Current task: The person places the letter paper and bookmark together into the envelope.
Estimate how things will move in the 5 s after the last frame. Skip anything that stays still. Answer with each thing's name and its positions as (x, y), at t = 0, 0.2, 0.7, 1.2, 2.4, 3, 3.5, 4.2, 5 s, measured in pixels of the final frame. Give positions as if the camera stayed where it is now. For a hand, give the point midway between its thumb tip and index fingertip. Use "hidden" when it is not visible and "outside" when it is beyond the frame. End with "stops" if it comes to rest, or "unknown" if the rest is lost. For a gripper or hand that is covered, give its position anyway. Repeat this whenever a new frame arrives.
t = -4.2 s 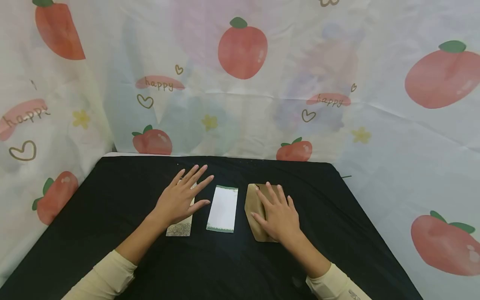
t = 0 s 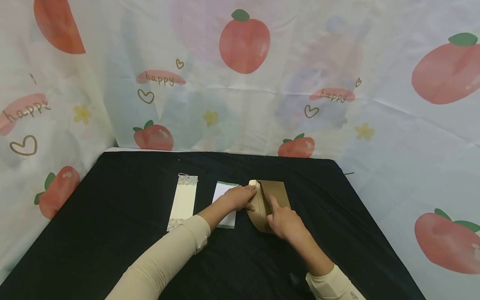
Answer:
left hand: (265, 199) (264, 199) (264, 199) (264, 199) (264, 199) (262, 202) (261, 204) (249, 198) (228, 194)
right hand: (280, 209) (283, 221) (279, 227) (281, 213) (271, 214) stops

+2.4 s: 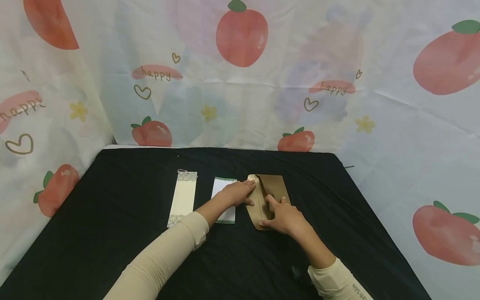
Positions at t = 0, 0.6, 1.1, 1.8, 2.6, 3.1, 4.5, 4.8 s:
left hand: (264, 194) (262, 198) (261, 200) (249, 193) (228, 190) (228, 193) (230, 201) (232, 199)

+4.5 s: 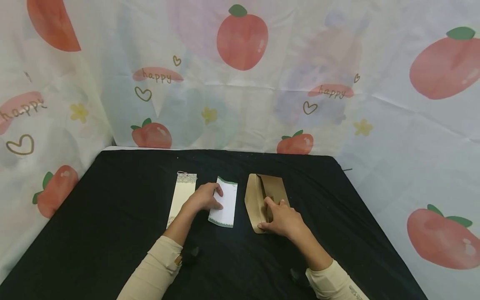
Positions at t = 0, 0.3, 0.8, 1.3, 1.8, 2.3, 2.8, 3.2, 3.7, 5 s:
white folded letter paper with green border: (223, 203) (224, 202) (225, 196) (227, 192) (234, 193) (239, 193) (243, 193) (244, 193) (246, 193) (249, 195)
left hand: (229, 202) (231, 201) (234, 194) (236, 192) (240, 191) (246, 191) (250, 191) (251, 191) (252, 192) (255, 193)

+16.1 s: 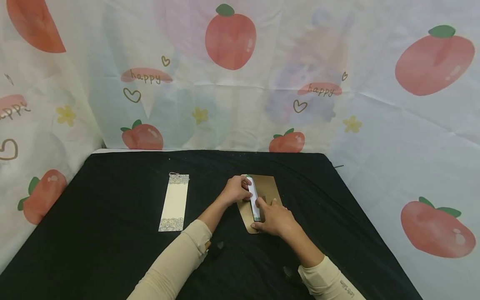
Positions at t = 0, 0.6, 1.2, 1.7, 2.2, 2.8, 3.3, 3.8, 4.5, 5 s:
left hand: (260, 190) (261, 189) (262, 189) (256, 186) (251, 186) (247, 187) (241, 187) (232, 188) (209, 189) (193, 189)

